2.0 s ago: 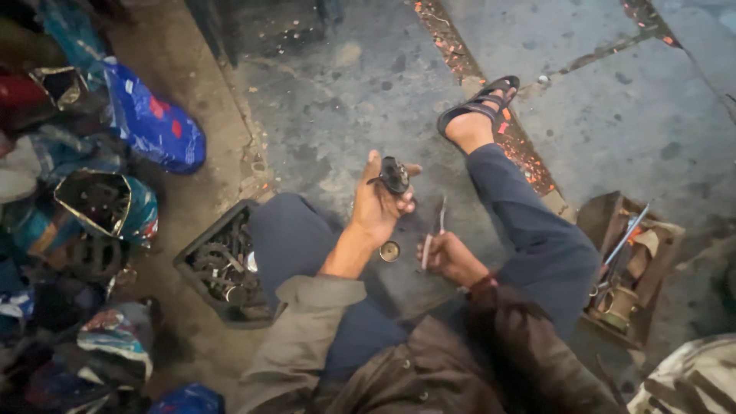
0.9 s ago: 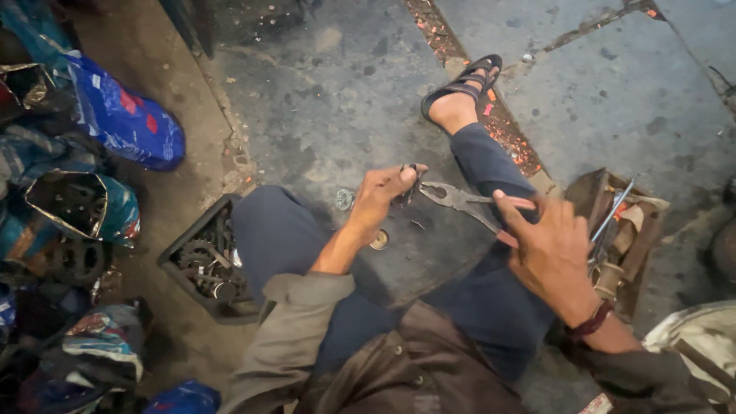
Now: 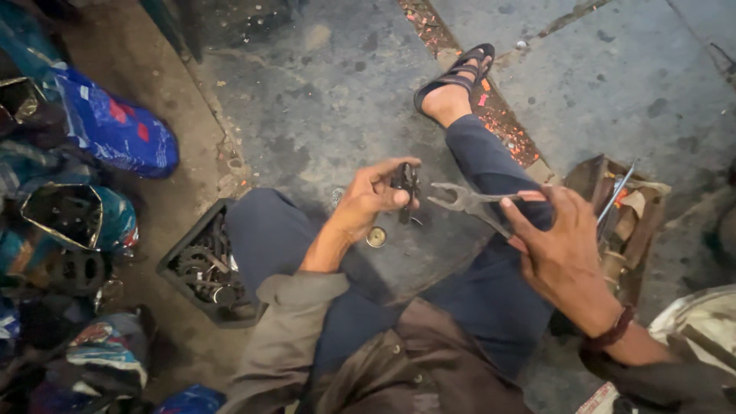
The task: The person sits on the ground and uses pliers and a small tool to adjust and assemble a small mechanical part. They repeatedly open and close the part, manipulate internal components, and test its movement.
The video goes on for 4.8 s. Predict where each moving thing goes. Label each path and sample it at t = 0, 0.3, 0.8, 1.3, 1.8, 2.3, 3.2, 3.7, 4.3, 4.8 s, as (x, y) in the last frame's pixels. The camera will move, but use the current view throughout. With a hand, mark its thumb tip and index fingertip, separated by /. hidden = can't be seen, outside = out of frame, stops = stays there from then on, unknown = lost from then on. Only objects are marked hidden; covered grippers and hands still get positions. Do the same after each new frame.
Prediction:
black bicycle bell base with lever: (406, 187) (406, 193) (407, 196) (410, 197) (410, 197) (418, 198) (411, 185) (415, 200) stops
pliers with pink handles: (474, 202) (470, 200) (469, 206) (471, 210) (470, 228) (478, 204) (487, 212) (474, 209) (473, 232) (477, 210)
left hand: (407, 199)/(416, 163) (404, 188)/(419, 179) (409, 190)/(420, 192) (413, 194)/(423, 193) (408, 222)/(425, 178) (413, 194)/(428, 185) (410, 209)/(419, 165) (408, 187)/(419, 201) (406, 228)/(427, 184) (415, 195)/(429, 185)
right hand: (515, 240)/(504, 200) (517, 236)/(506, 197) (520, 234)/(507, 204) (516, 239)/(506, 203) (501, 277)/(489, 256) (530, 236)/(519, 201) (523, 260)/(508, 214) (528, 240)/(513, 205) (521, 269)/(499, 237) (530, 240)/(520, 207)

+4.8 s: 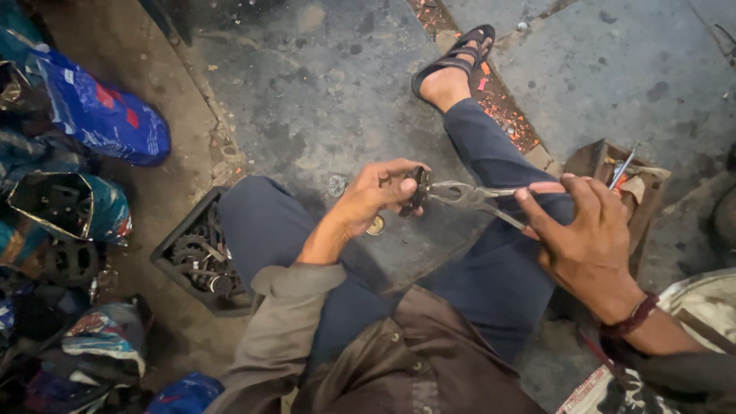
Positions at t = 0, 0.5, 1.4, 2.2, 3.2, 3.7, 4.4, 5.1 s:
black bicycle bell base with lever: (416, 189) (419, 191) (418, 190) (419, 197) (393, 159) (392, 154) (399, 167) (397, 163)
pliers with pink handles: (477, 198) (476, 207) (477, 202) (476, 210) (453, 183) (421, 198) stops
left hand: (414, 182)/(428, 172) (414, 218)/(429, 172) (414, 183)/(428, 172) (418, 188)/(430, 181) (402, 182)/(395, 133) (402, 169)/(387, 136) (405, 189)/(398, 139) (413, 187)/(401, 140)
right hand: (531, 227)/(522, 194) (538, 239)/(520, 197) (530, 233)/(522, 198) (529, 235)/(528, 193) (449, 203)/(456, 210) (435, 170)/(424, 172) (429, 170)/(428, 176) (426, 181)/(424, 174)

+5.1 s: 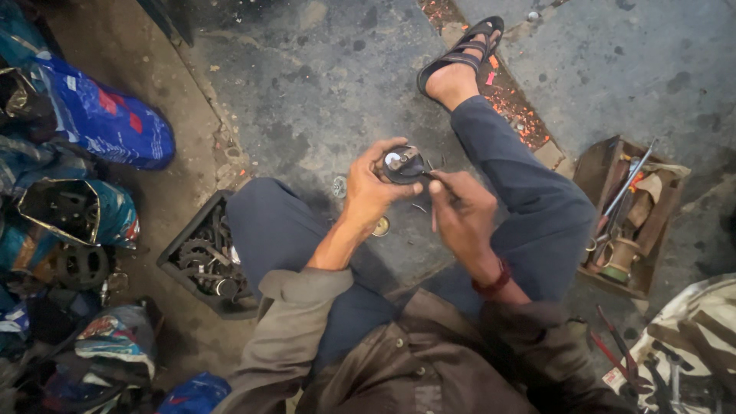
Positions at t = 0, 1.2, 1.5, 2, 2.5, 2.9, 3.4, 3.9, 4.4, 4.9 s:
black bicycle bell base with lever: (404, 164) (404, 172) (378, 152) (347, 135) (339, 121) (271, 139) (266, 145) (305, 142) (349, 143) (380, 156)
chrome bell dome with red emblem: hidden hidden (355, 231) hidden hidden hidden (340, 222) (373, 177) (421, 154) (409, 154)
left hand: (419, 190)/(408, 141) (422, 199)/(414, 148) (403, 176)/(383, 125) (375, 150)/(341, 118) (357, 134)/(326, 105) (298, 142)/(255, 119) (296, 160)/(252, 130) (325, 151)/(295, 114) (355, 155)/(329, 105) (400, 184)/(381, 134)
right hand: (434, 184)/(431, 176) (440, 183)/(441, 173) (438, 186)/(438, 181) (403, 234)/(407, 222) (413, 294)/(408, 279) (379, 231)/(376, 214) (354, 227)/(342, 217) (374, 162)/(370, 167) (446, 137)/(415, 145) (411, 181)/(403, 131)

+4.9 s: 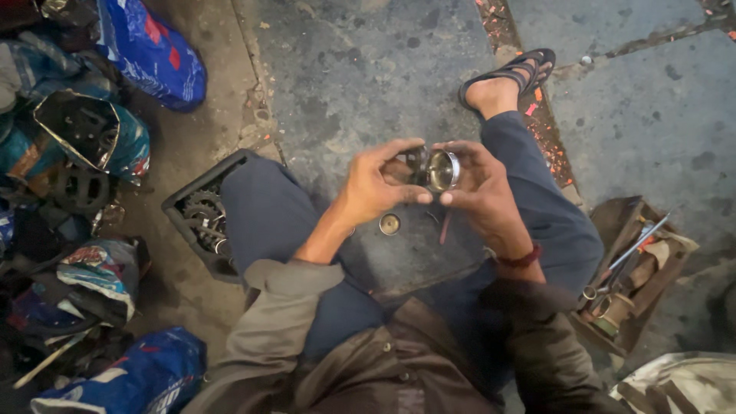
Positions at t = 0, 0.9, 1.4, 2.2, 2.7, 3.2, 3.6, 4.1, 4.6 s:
black bicycle bell base with lever: (414, 166) (422, 174) (425, 176) (429, 181) (431, 181) (432, 181) (420, 171) (425, 180) (429, 177)
left hand: (427, 199)/(421, 143) (431, 200)/(426, 151) (430, 202)/(431, 155) (431, 211)/(439, 156) (435, 210)/(442, 160) (434, 210)/(441, 158) (424, 195)/(430, 151) (428, 209)/(436, 157) (432, 208)/(438, 153)
right hand: (440, 199)/(445, 146) (431, 200)/(445, 156) (436, 202)/(442, 155) (445, 208)/(456, 158) (452, 185)/(457, 186) (448, 206)/(458, 161) (440, 213)/(459, 152) (446, 199)/(451, 160) (445, 206)/(456, 155)

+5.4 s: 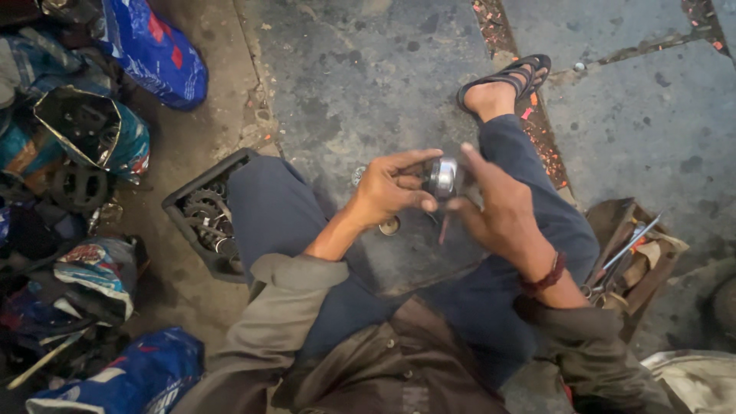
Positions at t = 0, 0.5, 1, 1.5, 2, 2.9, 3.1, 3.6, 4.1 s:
black bicycle bell base with lever: (430, 176) (431, 177) (430, 175) (421, 165) (424, 176) (421, 172) (419, 176) (432, 175) (416, 170)
chrome bell dome with red emblem: (445, 177) (445, 178) (444, 176) (431, 152) (426, 161) (421, 157) (420, 160) (434, 159) (422, 155)
left hand: (433, 204)/(438, 153) (434, 203)/(438, 153) (433, 202)/(438, 153) (419, 175)/(421, 139) (428, 197)/(419, 129) (431, 194)/(422, 131) (430, 196)/(415, 128) (433, 191)/(409, 125) (424, 175)/(414, 166)
right hand: (450, 202)/(466, 143) (445, 207)/(458, 148) (459, 187)/(468, 134) (445, 201)/(451, 189) (458, 182)/(464, 179) (457, 171)/(464, 158) (450, 182)/(457, 171) (459, 184)/(457, 180) (441, 188)/(441, 182)

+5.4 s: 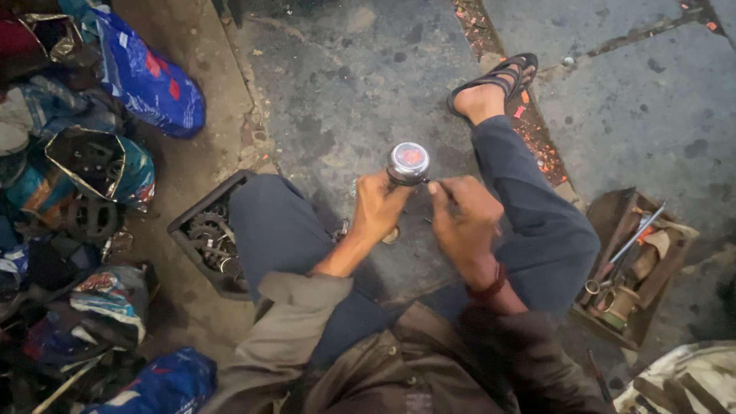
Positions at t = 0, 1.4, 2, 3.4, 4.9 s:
black bicycle bell base with lever: (407, 176) (423, 184) (425, 175) (426, 180) (386, 164)
chrome bell dome with red emblem: (409, 160) (441, 178) (439, 175) (445, 181) (395, 205)
left hand: (412, 183)/(412, 182) (436, 209)/(429, 159) (429, 200)/(423, 150) (433, 208)/(424, 152) (370, 181)/(386, 134)
right hand: (433, 184)/(439, 184) (444, 176)/(433, 172) (453, 175)/(457, 145) (447, 205)/(446, 159) (387, 211)/(386, 199)

